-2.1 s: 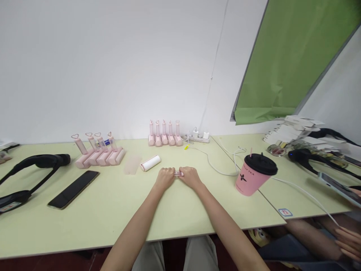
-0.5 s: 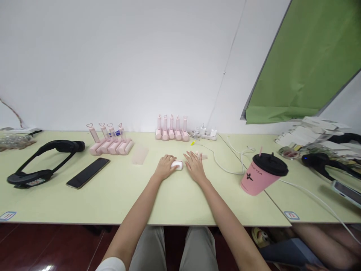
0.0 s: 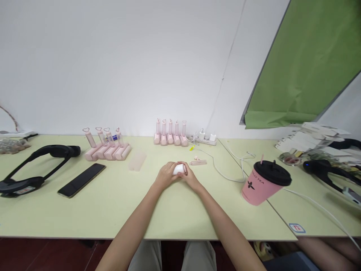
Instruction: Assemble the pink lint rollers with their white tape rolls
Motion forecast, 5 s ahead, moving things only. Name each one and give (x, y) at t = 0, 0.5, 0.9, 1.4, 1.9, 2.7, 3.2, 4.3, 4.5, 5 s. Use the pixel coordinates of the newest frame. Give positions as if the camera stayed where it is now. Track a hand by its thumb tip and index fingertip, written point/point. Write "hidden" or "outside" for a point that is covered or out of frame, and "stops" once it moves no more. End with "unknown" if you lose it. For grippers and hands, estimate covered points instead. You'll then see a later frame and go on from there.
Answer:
white tape roll: (179, 169) (184, 165) (184, 169) (187, 171) (186, 178) (175, 176) (175, 173) (182, 150) (182, 155) (181, 168)
pink roller frame: (184, 170) (184, 171) (184, 174) (186, 177) (186, 184) (177, 184) (177, 180) (187, 157) (185, 156) (179, 153)
left hand: (181, 174)/(179, 165) (176, 166)/(177, 163) (183, 170)/(183, 168) (186, 177)/(183, 172) (186, 184)/(178, 183) (173, 180)/(167, 184) (173, 175)/(167, 180) (174, 179)/(172, 182) (165, 169)/(163, 164) (174, 171)/(175, 164)
right hand: (179, 171)/(179, 162) (193, 162)/(190, 161) (189, 166)/(188, 169) (192, 167)/(190, 171) (189, 172)/(188, 176) (175, 167)/(174, 174) (174, 164)/(173, 171) (183, 142)/(178, 149) unknown

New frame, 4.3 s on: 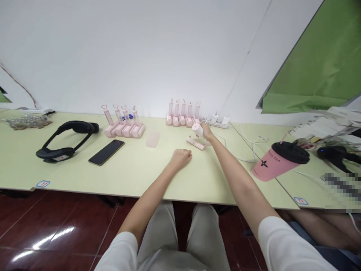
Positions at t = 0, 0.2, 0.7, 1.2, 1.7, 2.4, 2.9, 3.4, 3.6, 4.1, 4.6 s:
white tape roll: (197, 130) (197, 135) (195, 147) (194, 146) (193, 146) (193, 146) (197, 145) (196, 143) (198, 143) (202, 145) (204, 144)
pink roller frame: (202, 137) (199, 136) (193, 133) stops
round pink end cap: hidden hidden (187, 146) (184, 146) hidden hidden (177, 146) stops
round pink end cap: hidden hidden hidden (203, 147) (205, 147) (208, 146) (205, 144) (202, 140) (202, 138) (209, 141) (213, 142)
left hand: (189, 156)/(187, 158) (181, 146)/(179, 143) (189, 149)/(189, 143) (185, 149)/(185, 144) (178, 144)/(173, 141) (180, 143)/(177, 138) (199, 149)/(199, 142) (201, 146)/(196, 134) (202, 146)/(197, 135) (194, 141)/(191, 130) (181, 149)/(179, 145)

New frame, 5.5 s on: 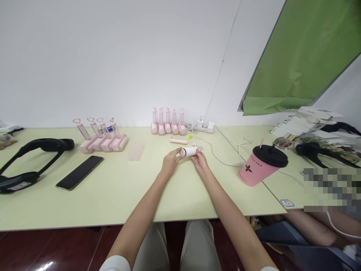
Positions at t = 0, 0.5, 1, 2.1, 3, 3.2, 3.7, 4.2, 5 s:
white tape roll: (190, 151) (189, 152) (178, 148) (160, 150) stops
pink roller handle with heart loop: (197, 148) (197, 148) (197, 148) (186, 162) (182, 158) (184, 160) (186, 164) (190, 162) (189, 162)
round pink end cap: (182, 152) (182, 152) (168, 147) hidden hidden hidden hidden hidden hidden
round pink end cap: (198, 151) (197, 151) (188, 149) hidden hidden hidden hidden hidden hidden
left hand: (183, 157)/(182, 148) (183, 157)/(181, 149) (175, 151)/(167, 141) (185, 163)/(186, 152) (179, 161)/(179, 158) (182, 164)/(181, 160) (186, 167)/(183, 164) (189, 165)/(187, 161) (187, 165)/(184, 163)
right hand: (197, 148)/(197, 149) (196, 148)/(198, 150) (185, 152)/(186, 150) (188, 159)/(184, 155) (189, 155)/(184, 155) (189, 154)/(184, 158) (190, 155)/(185, 159) (193, 153)/(190, 157) (193, 152)/(190, 155)

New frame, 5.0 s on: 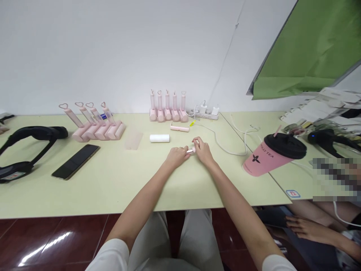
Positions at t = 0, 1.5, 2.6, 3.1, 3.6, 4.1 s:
white tape roll: (160, 139) (160, 139) (163, 138) (172, 138) (195, 137) (191, 136)
pink roller handle with heart loop: (190, 151) (189, 153) (199, 140) (206, 131) stops
left hand: (188, 154)/(185, 152) (190, 156)/(186, 155) (171, 137)/(160, 129) (170, 142)/(164, 133) (196, 154)/(194, 135) (179, 134)/(178, 123)
right hand: (195, 141)/(192, 144) (193, 142)/(194, 152) (209, 139)/(209, 144) (188, 142)/(189, 135) (190, 139)/(194, 131) (187, 141)/(194, 130)

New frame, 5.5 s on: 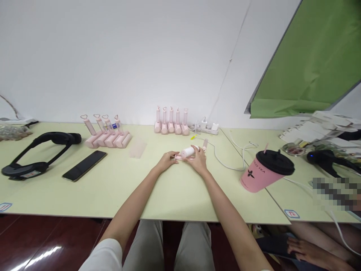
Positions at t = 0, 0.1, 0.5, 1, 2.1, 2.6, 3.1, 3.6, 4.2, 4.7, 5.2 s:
white tape roll: (188, 152) (189, 152) (186, 154) (186, 154) (186, 154) (187, 159) (187, 161) (174, 152) (167, 146) (167, 146) (173, 149)
pink roller handle with heart loop: (205, 144) (205, 144) (205, 144) (205, 144) (205, 144) (205, 144) (205, 144) (206, 144) (186, 154) stops
pink roller frame: (180, 157) (182, 158) (183, 160) (184, 160) (190, 160) (189, 168) (189, 171) (179, 156) (172, 150) (172, 150) (177, 153)
left hand: (179, 163)/(180, 153) (180, 162)/(181, 154) (180, 160)/(180, 148) (177, 158)/(178, 150) (191, 164)/(187, 147) (194, 171)/(187, 154) (194, 172)/(180, 151) (181, 151)/(174, 145) (172, 146)/(168, 146) (172, 146)/(170, 145) (176, 148)/(175, 148)
right hand: (185, 157)/(192, 146) (185, 157)/(192, 145) (188, 156)/(191, 147) (187, 157)/(191, 148) (191, 151)/(191, 150) (191, 153)/(190, 153) (191, 152)/(186, 154) (200, 150)/(202, 144) (193, 158)/(190, 152) (190, 156)/(187, 153) (188, 157)/(189, 154)

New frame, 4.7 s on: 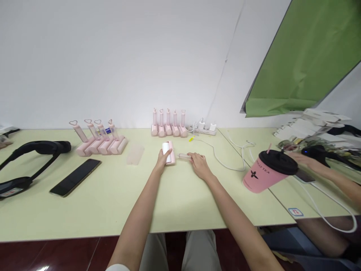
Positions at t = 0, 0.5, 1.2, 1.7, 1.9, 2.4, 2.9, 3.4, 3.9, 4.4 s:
white tape roll: (166, 150) (172, 153) (174, 154) (176, 155) (176, 156) (173, 158) (177, 155) (177, 155) (178, 154) (169, 152)
pink roller frame: (171, 154) (177, 156) (179, 157) (181, 160) (181, 161) (179, 161) (182, 159) (182, 159) (183, 158) (174, 152)
translucent roller cover: (135, 155) (135, 155) (135, 155) (135, 155) (135, 155) (131, 157) (170, 151) (172, 154) (176, 153) (167, 153)
left hand: (172, 149)/(169, 149) (176, 151)/(174, 151) (179, 152)/(175, 151) (182, 155)/(178, 153) (182, 157)/(178, 153) (151, 149)/(143, 142) (171, 151)/(168, 144) (175, 153)/(173, 147) (183, 161)/(178, 146) (168, 157)/(168, 147)
right hand: (191, 159)/(187, 156) (189, 160)/(189, 157) (190, 160)/(189, 154) (190, 163)/(192, 164) (188, 165)/(192, 165) (187, 165)/(188, 163) (189, 163)/(190, 161) (188, 164)/(187, 159) (190, 161)/(190, 156) (196, 157)/(197, 147)

